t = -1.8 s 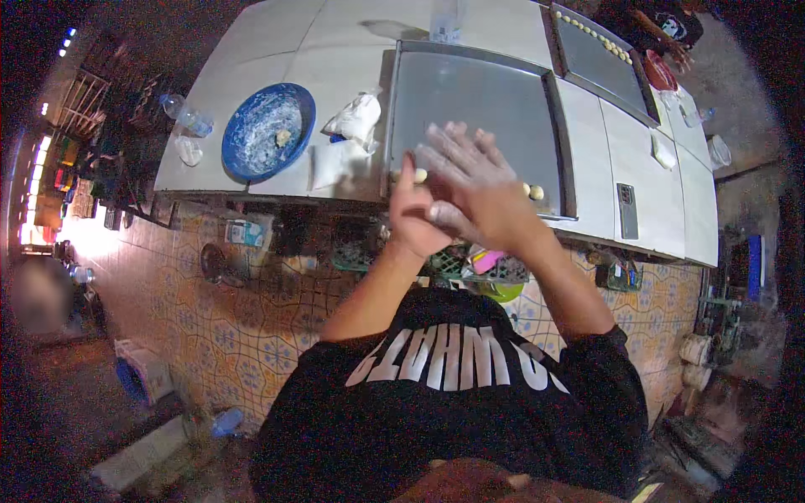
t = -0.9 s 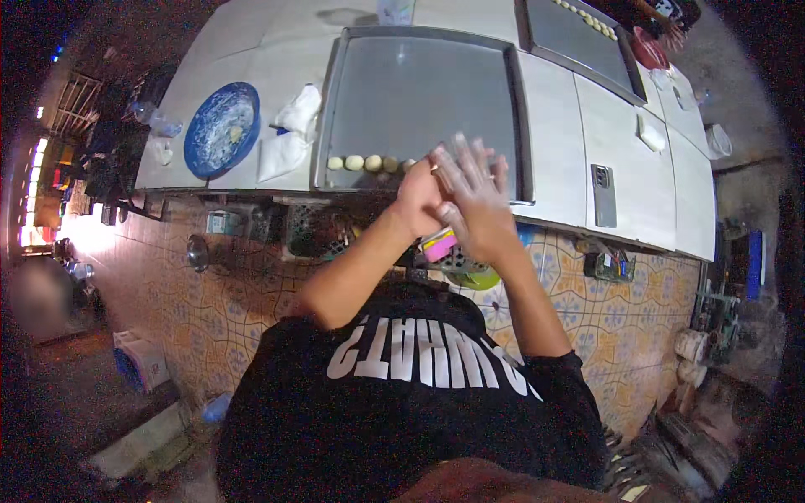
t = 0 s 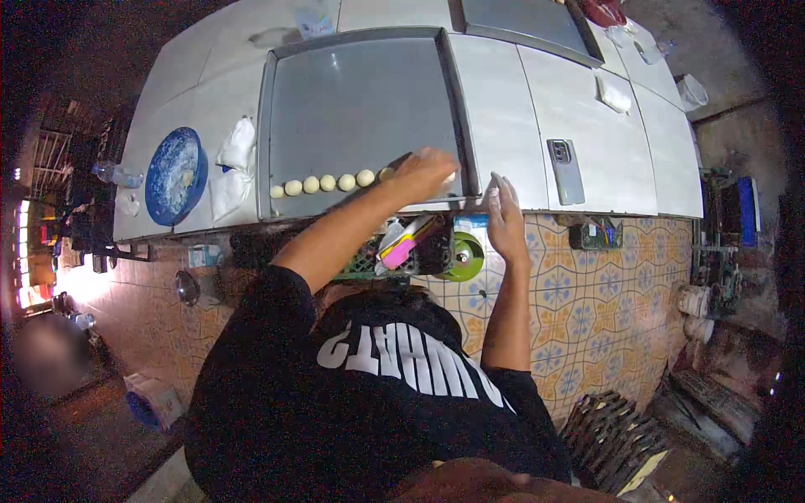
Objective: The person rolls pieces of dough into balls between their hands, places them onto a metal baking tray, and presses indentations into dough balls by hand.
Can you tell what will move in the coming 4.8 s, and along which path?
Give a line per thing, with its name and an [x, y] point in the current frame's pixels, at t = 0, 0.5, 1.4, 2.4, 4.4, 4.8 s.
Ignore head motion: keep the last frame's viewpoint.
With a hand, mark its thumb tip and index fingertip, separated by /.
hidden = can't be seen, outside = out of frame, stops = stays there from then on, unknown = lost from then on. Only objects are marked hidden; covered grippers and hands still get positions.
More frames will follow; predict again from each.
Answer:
pale lump of dough: [186, 179] [186, 179] [186, 179] [208, 165] [178, 193] [176, 201]
left hand: [446, 186]/[455, 170] [441, 184]/[449, 159] [214, 225]/[217, 217] [205, 171]/[208, 165] [172, 192]/[181, 189] [170, 204]/[174, 199]
right hand: [493, 191]/[496, 175] [491, 198]/[492, 181] [291, 178]/[295, 161] [209, 193]/[206, 161] [186, 213]/[180, 191] [186, 211]/[181, 194]

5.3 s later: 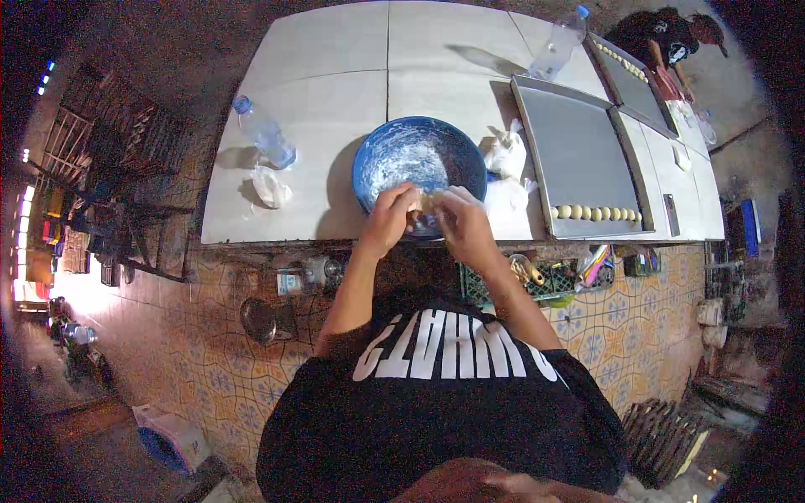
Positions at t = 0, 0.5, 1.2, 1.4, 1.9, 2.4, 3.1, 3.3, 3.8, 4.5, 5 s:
pale lump of dough: [424, 201] [436, 205] [402, 209] [396, 186] [398, 193] [390, 201] hidden hidden hidden hidden hidden
small scrap of dough: hidden hidden [475, 174] [470, 168] hidden hidden hidden hidden [451, 209] hidden hidden
left hand: [414, 191]/[421, 195] [424, 212]/[435, 193] [412, 210]/[416, 200] [396, 194]/[399, 174] [403, 198]/[398, 183] [387, 190]/[402, 188] [446, 223]/[446, 146] [433, 249]/[445, 140] [409, 201]/[400, 133] [413, 254]/[413, 165] [441, 248]/[431, 166]
right hand: [434, 207]/[430, 198] [432, 213]/[427, 209] [463, 180]/[464, 177] [465, 172]/[468, 163] [445, 186]/[446, 184] [439, 191]/[440, 176] [451, 261]/[467, 152] [440, 238]/[468, 147] [418, 249]/[430, 167] [408, 187]/[425, 118] [448, 185]/[441, 146]

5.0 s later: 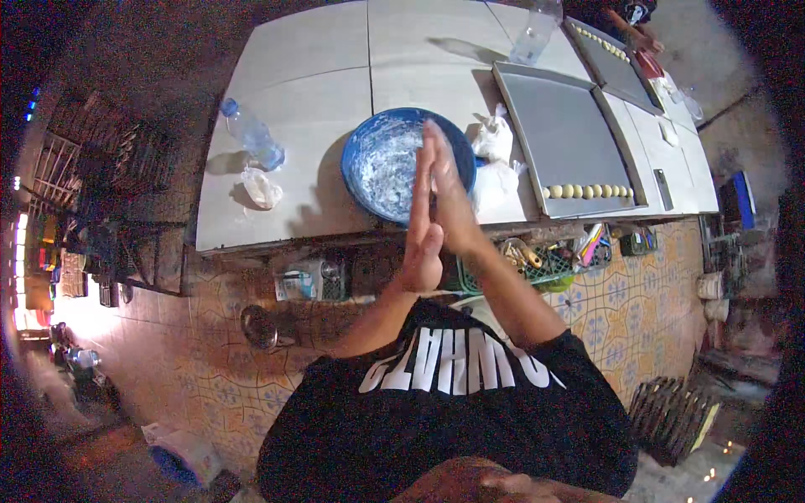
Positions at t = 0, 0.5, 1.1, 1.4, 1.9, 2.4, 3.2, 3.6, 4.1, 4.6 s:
left hand: [432, 227]/[417, 150] [421, 176]/[403, 118] [431, 194]/[416, 131] [461, 213]/[440, 138] [459, 198]/[432, 133] [435, 197]/[421, 140] [446, 193]/[428, 149] [423, 218]/[413, 148] [437, 227]/[432, 163] [396, 223]/[389, 161]
right hand: [435, 167]/[425, 133] [429, 186]/[423, 140] [452, 189]/[432, 138] [467, 178]/[445, 140] [444, 208]/[426, 158] [448, 191]/[432, 154] [453, 208]/[444, 143] [455, 241]/[433, 150] [439, 198]/[443, 133] [408, 228]/[409, 163]

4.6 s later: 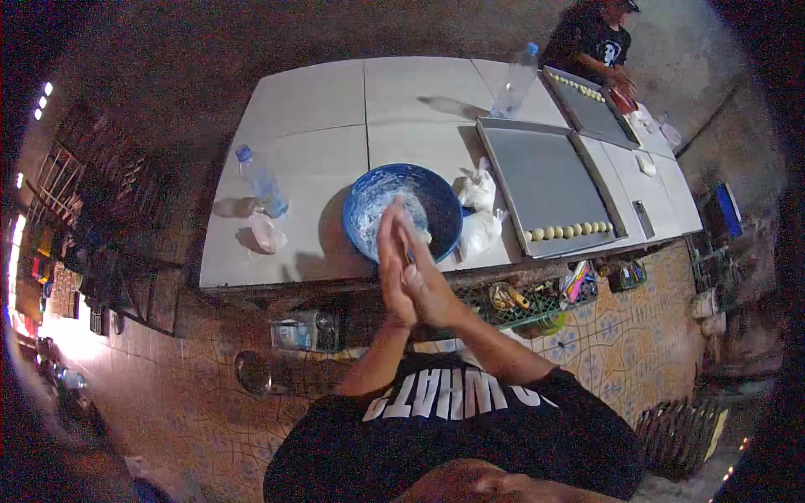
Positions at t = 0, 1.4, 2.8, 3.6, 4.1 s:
left hand: [396, 261]/[390, 208] [412, 240]/[393, 209] [393, 216]/[374, 171] [399, 200]/[377, 151] [370, 194]/[357, 140]
right hand: [407, 264]/[407, 211] [458, 277]/[425, 222] [408, 266]/[404, 198] [389, 230]/[389, 185] [369, 217]/[363, 178]

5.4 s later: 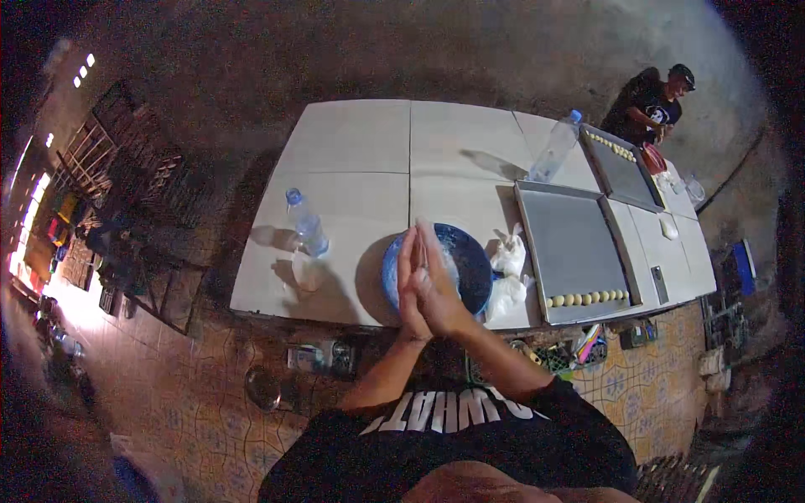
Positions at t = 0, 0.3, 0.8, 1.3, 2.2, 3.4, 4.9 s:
left hand: [417, 276]/[401, 229] [392, 262]/[389, 226] [402, 286]/[396, 254] [443, 308]/[432, 244] [434, 294]/[434, 259] [413, 291]/[432, 248] [375, 251]/[390, 211]
right hand: [408, 276]/[422, 227] [406, 308]/[408, 253] [428, 309]/[420, 240] [441, 265]/[432, 229] [449, 278]/[445, 235] [433, 255]/[450, 222] [384, 283]/[397, 227]

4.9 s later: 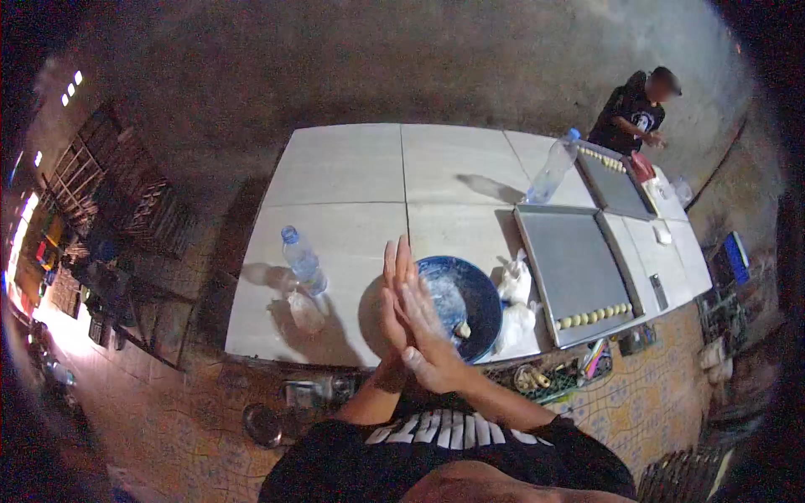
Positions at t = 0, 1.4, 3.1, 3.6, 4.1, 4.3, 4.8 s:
left hand: [389, 295]/[399, 248] [391, 287]/[411, 250] [377, 292]/[409, 258] [373, 297]/[406, 261] [376, 301]/[405, 264] [382, 300]/[406, 262] [379, 292]/[396, 251]
right hand: [402, 330]/[410, 267] [415, 314]/[422, 262] [384, 335]/[384, 276] [395, 360]/[393, 301] [393, 349]/[395, 288] [384, 344]/[387, 279] [391, 360]/[390, 296]

